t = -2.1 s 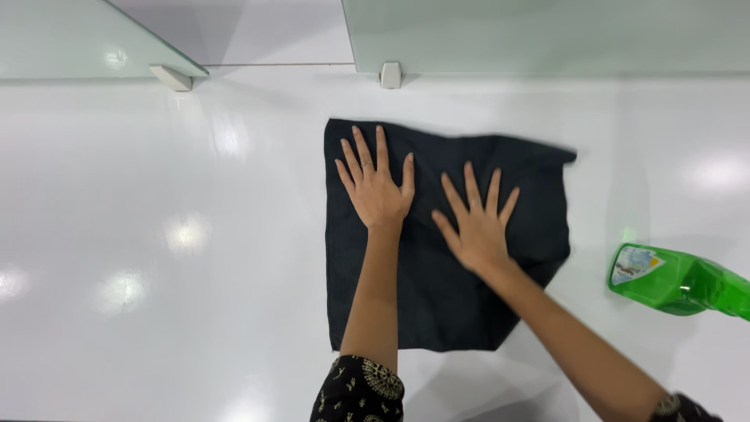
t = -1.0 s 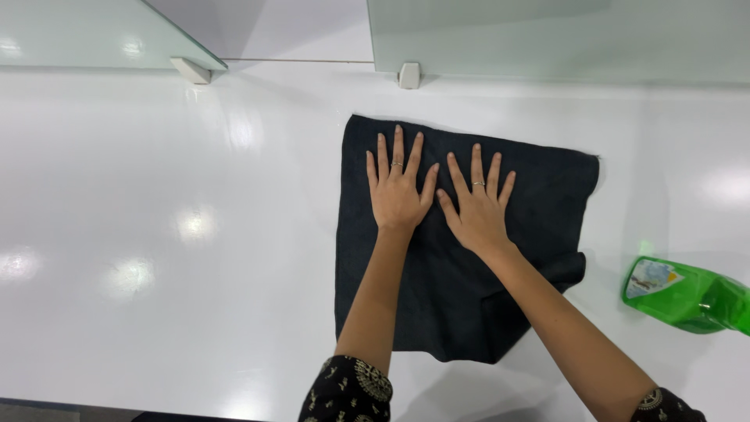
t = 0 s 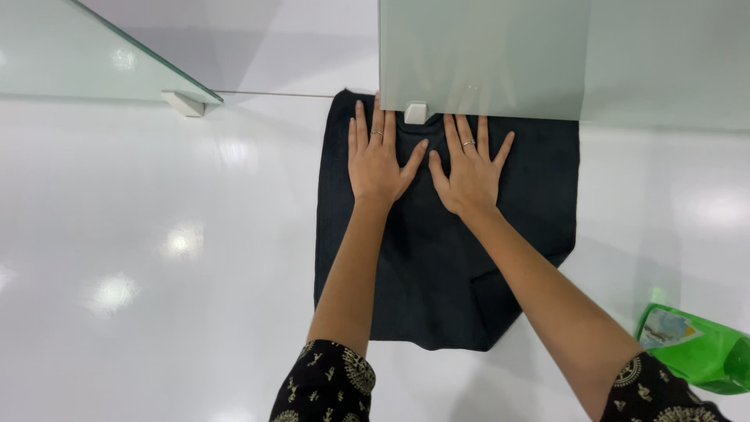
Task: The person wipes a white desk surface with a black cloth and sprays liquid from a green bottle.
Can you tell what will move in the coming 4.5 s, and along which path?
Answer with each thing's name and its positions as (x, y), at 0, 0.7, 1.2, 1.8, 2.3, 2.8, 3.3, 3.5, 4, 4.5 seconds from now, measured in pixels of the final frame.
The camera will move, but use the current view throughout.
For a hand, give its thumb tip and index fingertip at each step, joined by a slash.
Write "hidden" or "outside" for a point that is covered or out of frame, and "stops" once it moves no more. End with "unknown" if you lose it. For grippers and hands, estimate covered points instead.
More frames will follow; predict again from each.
black cloth: (443, 223) (436, 215) (441, 216) (435, 216) (426, 226) (411, 250) (410, 260) (409, 263) (410, 270) (419, 321)
left hand: (425, 139)/(386, 95) (425, 134)/(400, 99) (420, 133)/(386, 94) (411, 142)/(374, 105) (396, 159)/(355, 128) (378, 188)/(340, 160) (372, 202)/(346, 174) (372, 207)/(349, 177) (372, 216)/(352, 187) (382, 274)/(359, 243)
right hand: (434, 151)/(451, 111) (427, 148)/(440, 108) (427, 147)/(434, 108) (420, 157)/(429, 121) (406, 181)/(420, 143) (391, 207)/(405, 171) (386, 220)/(398, 184) (383, 221)/(396, 187) (384, 229)/(391, 195) (395, 286)/(402, 250)

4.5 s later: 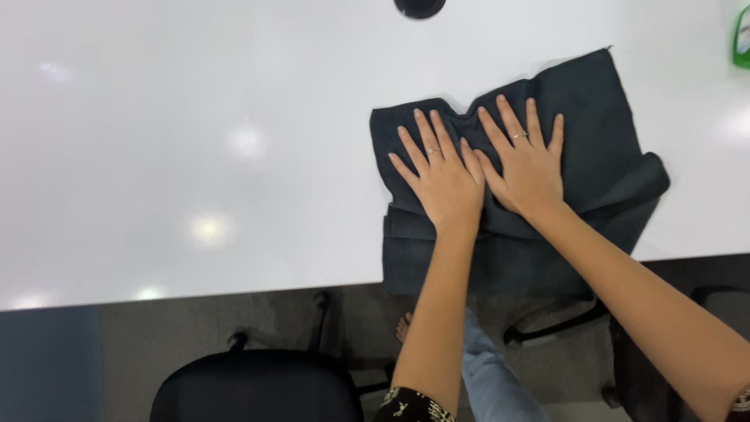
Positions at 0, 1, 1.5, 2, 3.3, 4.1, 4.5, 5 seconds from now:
black cloth: (516, 188) (511, 261) (472, 258) (461, 245) (460, 175) (458, 147) (438, 134) (390, 122)
left hand: (464, 143)/(431, 113) (451, 247)/(412, 211) (402, 240)/(375, 206) (466, 243)/(416, 203) (456, 89)/(414, 60) (456, 56)/(417, 27) (431, 28)/(392, 3) (397, 38)/(348, 15)
right hand: (479, 156)/(482, 112) (535, 262)/(554, 216) (498, 258)/(524, 216) (472, 247)/(498, 204) (471, 91)/(511, 47) (482, 53)/(512, 15) (576, 126)/(591, 95) outside

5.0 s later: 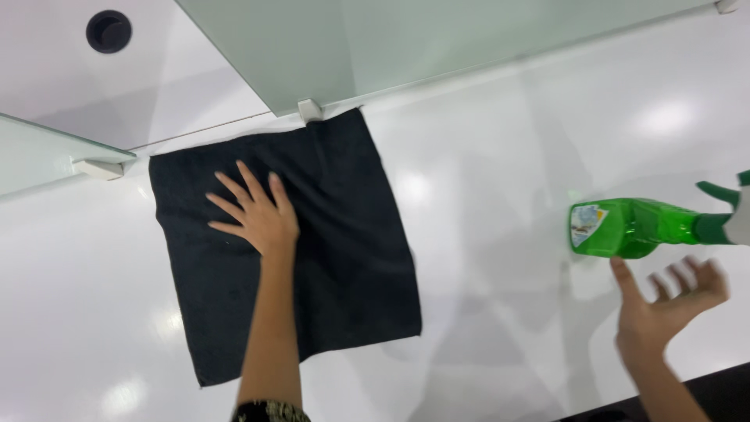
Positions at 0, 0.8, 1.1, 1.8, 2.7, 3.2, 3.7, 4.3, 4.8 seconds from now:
black cloth: (287, 244) (292, 228) (300, 232) (288, 227) (277, 229) (286, 232) (274, 229) stops
green spray bottle: (662, 225) (623, 209) (621, 213) (601, 315) (640, 411) (744, 370) (739, 391) outside outside
left hand: (282, 176)/(240, 161) (377, 232)/(357, 212) (381, 232)/(362, 212) (375, 231)/(355, 211) (368, 223)/(345, 201) (372, 230)/(347, 207) (391, 244)/(353, 227) (393, 255)/(357, 243) (371, 255)/(347, 248)
right hand: (610, 269)/(698, 266) (579, 211)/(609, 159) (582, 203)/(610, 176) (556, 291)/(562, 274) (580, 374)/(587, 344) (678, 332)/(678, 308) (675, 378)/(686, 368) outside outside

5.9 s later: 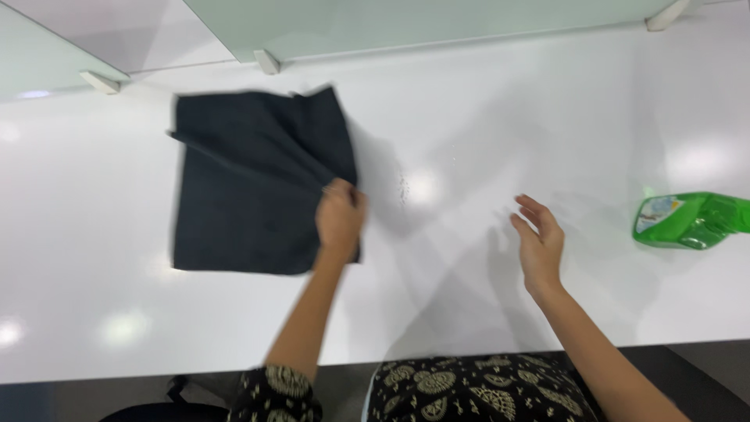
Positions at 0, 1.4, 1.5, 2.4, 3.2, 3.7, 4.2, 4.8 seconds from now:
black cloth: (267, 184) (412, 158) (407, 153) (364, 155) (366, 196) (410, 212) (420, 236) (357, 256)
left hand: (358, 193)/(352, 196) (419, 120)/(392, 84) (410, 117)/(383, 81) (345, 120)/(317, 90) (357, 169)/(347, 141) (408, 181)/(398, 152) (419, 207)/(409, 179) (359, 226)/(346, 197)
right hand: (514, 219)/(518, 199) (448, 108)/(490, 81) (438, 103)/(479, 75) (368, 113)/(394, 77) (369, 172)/(375, 142) (420, 186)/(431, 154) (433, 215)/(455, 187) (371, 231)/(396, 199)

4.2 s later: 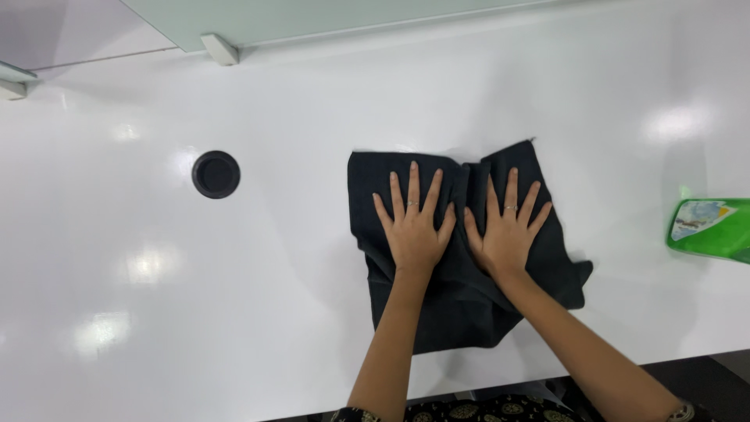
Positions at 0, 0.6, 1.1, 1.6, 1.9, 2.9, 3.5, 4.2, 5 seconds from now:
black cloth: (463, 246) (391, 272) (337, 294) (341, 322) (384, 315) (453, 267) (429, 219) (408, 134) (418, 99)
left hand: (451, 207)/(439, 174) (381, 231)/(365, 197) (321, 260)/(302, 230) (319, 299)/(294, 269) (370, 297)/(346, 266) (444, 261)/(404, 223) (419, 167)/(378, 128) (399, 63)/(352, 28) (397, 33)/(365, 2)
right hand: (466, 213)/(490, 180) (394, 235)/(422, 197) (337, 268)/(350, 231) (336, 309)/(342, 276) (388, 309)/(396, 279) (451, 275)/(481, 224) (430, 183)/(465, 129) (407, 85)/(440, 30) (402, 41)/outside

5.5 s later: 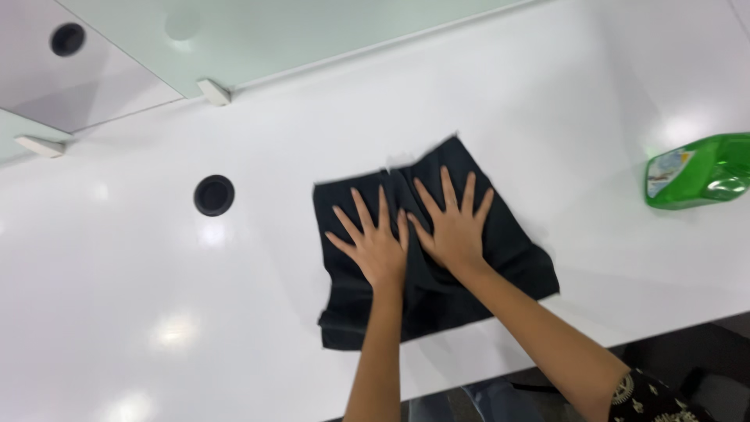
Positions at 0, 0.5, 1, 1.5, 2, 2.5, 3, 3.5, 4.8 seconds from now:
black cloth: (428, 249) (462, 295) (469, 295) (456, 326) (436, 360) (436, 355) (450, 346) (438, 348) (347, 381)
green spray bottle: (705, 171) (705, 171) (705, 171) (729, 188) (704, 244) (694, 276) (741, 319) outside outside
left hand: (403, 213)/(381, 189) (439, 258)/(417, 233) (488, 261)/(457, 227) (524, 244)/(477, 218) (507, 281)/(462, 255) (500, 270)/(470, 234) (511, 251)/(480, 216) (502, 246)/(470, 217) (434, 271)/(397, 260)
right hand: (410, 218)/(418, 182) (455, 275)/(460, 233) (614, 258)/(672, 225) outside (718, 238)/(741, 216) (686, 254)/(677, 226) (712, 293)/(699, 262) outside/(736, 272) outside

